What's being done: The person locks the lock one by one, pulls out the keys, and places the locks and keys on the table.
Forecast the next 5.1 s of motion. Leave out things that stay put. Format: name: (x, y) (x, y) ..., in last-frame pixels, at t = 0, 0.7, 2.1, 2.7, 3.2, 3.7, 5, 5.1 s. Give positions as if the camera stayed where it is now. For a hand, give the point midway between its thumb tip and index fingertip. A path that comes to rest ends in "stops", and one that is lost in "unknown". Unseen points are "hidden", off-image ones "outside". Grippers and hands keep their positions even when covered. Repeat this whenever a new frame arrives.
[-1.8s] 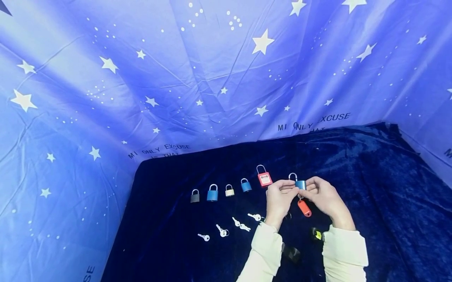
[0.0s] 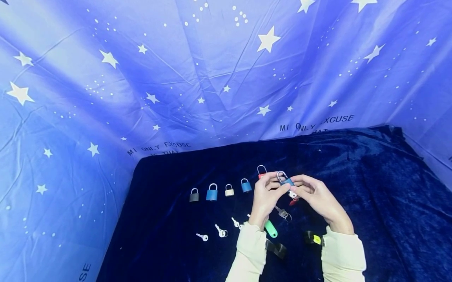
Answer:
blue padlock: (287, 182) (287, 187) (289, 183) (290, 182) (289, 179) (283, 176) (287, 165) (289, 167)
key with orange tag: (294, 199) (299, 199) (303, 197) (304, 196) (302, 193) (298, 192) (312, 202) (313, 203)
left hand: (293, 179) (288, 178) (290, 178) (292, 177) (295, 181) (288, 177) (293, 164) (294, 165)
right hand: (295, 185) (295, 184) (300, 185) (301, 184) (299, 182) (298, 186) (315, 201) (316, 201)

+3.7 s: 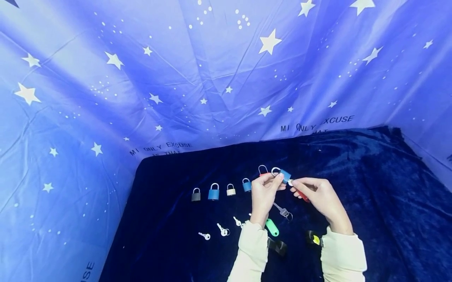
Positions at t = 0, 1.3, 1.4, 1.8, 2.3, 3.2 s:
blue padlock: (284, 175) (287, 165) (289, 166) (292, 174) (291, 178) (289, 178)
key with orange tag: (299, 191) (313, 200) (313, 201) (312, 212) (309, 218) (310, 215)
left hand: (289, 176) (294, 163) (295, 164) (298, 174) (297, 177) (287, 178)
right hand: (298, 185) (316, 199) (316, 200) (315, 210) (312, 217) (311, 214)

